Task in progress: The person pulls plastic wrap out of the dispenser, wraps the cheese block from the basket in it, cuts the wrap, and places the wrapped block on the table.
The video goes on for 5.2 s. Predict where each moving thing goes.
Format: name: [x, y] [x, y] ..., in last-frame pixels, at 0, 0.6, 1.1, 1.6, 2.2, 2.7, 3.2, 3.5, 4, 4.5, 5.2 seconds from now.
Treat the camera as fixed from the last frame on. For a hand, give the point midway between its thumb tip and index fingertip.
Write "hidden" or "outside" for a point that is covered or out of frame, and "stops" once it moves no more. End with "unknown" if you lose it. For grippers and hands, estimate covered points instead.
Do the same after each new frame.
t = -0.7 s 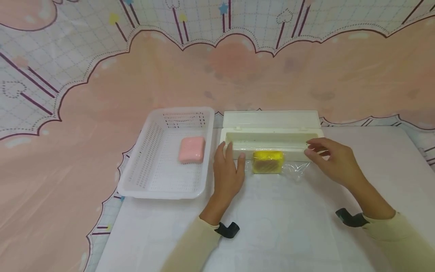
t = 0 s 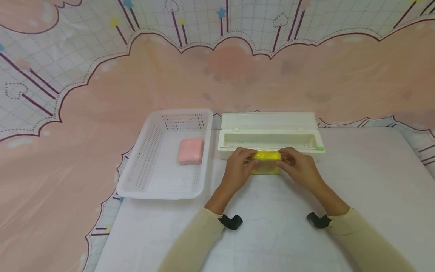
yellow cheese block in plastic wrap: [266, 162] [268, 178] [271, 189] stops
left hand: [254, 157] [254, 163] [254, 176] [250, 186] [253, 195] [249, 194] [253, 203] [251, 202] [259, 205] [260, 195] [256, 192]
right hand: [273, 158] [272, 165] [272, 175] [286, 173] [275, 184] [282, 192] [281, 201] [281, 200] [276, 205] [271, 198] [275, 193]

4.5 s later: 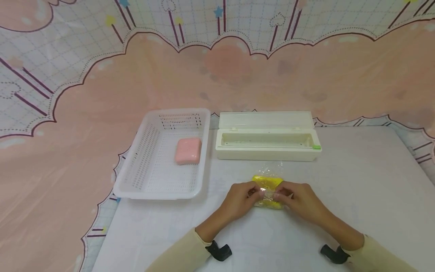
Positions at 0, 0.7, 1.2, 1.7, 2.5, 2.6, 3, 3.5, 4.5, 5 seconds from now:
left hand: [258, 195] [254, 192] [252, 206] [254, 200] [251, 193] [250, 191] [258, 192] [251, 188] [252, 182] [254, 188]
right hand: [269, 197] [272, 192] [270, 203] [269, 201] [271, 197] [273, 194] [278, 189] [279, 190] [279, 190] [277, 193]

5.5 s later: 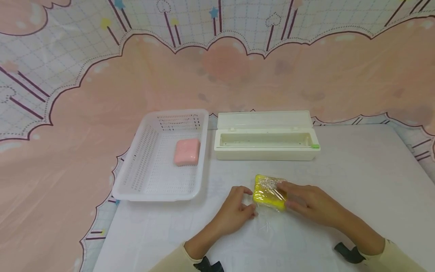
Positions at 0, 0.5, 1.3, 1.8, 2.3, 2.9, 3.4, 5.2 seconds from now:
yellow cheese block in plastic wrap: [270, 192] [271, 192] [270, 195] [267, 196] [269, 197] [269, 202] [274, 204] [343, 173]
left hand: [250, 201] [256, 206] [263, 199] [257, 200] [254, 210] [257, 202] [262, 198] [322, 174]
right hand: [275, 196] [272, 207] [268, 200] [266, 198] [270, 209] [269, 199] [271, 192] [356, 164]

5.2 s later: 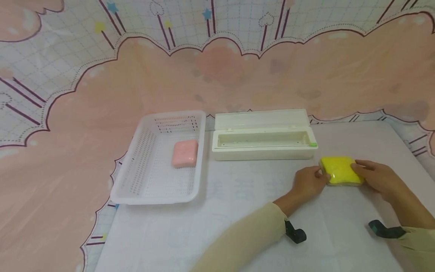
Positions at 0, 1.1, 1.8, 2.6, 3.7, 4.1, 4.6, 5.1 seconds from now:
yellow cheese block in plastic wrap: [341, 171] [331, 167] stops
clear plastic wrap sheet: hidden hidden [256, 147] [256, 142] [262, 136] [259, 136] [260, 138] [264, 135]
left hand: [320, 172] [225, 140] [226, 149] [224, 140] [234, 143] [228, 143] [227, 135] [228, 134]
right hand: [354, 161] [275, 145] [276, 147] [277, 143] [277, 125] [278, 128] [283, 134] [290, 129]

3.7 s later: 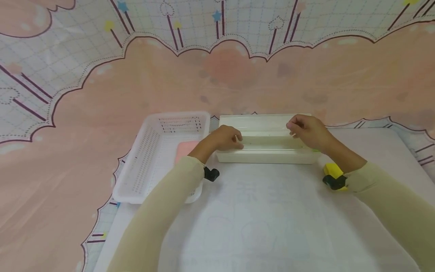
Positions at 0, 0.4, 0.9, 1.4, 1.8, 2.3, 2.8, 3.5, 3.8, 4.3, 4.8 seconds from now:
clear plastic wrap sheet: [266, 139] [264, 139] [265, 140] [269, 138] [270, 134] [273, 130] [275, 124] [280, 131] [281, 151] [276, 190] [269, 199]
left hand: [238, 145] [232, 144] [232, 137] [233, 136] [232, 128] [232, 126] [231, 113] [229, 128] [227, 162] [232, 219] [235, 241]
right hand: [283, 128] [283, 131] [287, 138] [295, 133] [301, 125] [308, 119] [318, 112] [351, 121] [347, 148] [316, 215] [299, 242]

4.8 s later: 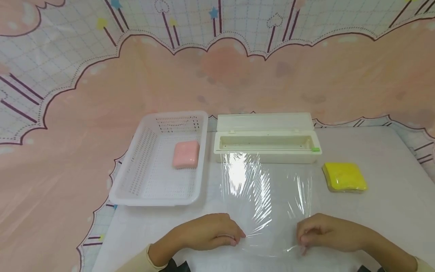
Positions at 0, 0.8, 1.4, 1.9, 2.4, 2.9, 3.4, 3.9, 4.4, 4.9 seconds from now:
clear plastic wrap sheet: [268, 200] [266, 201] [264, 207] stops
left hand: [234, 243] [232, 250] [235, 227] [234, 224] unknown
right hand: [299, 244] [296, 236] [284, 233] [290, 230] [291, 225] stops

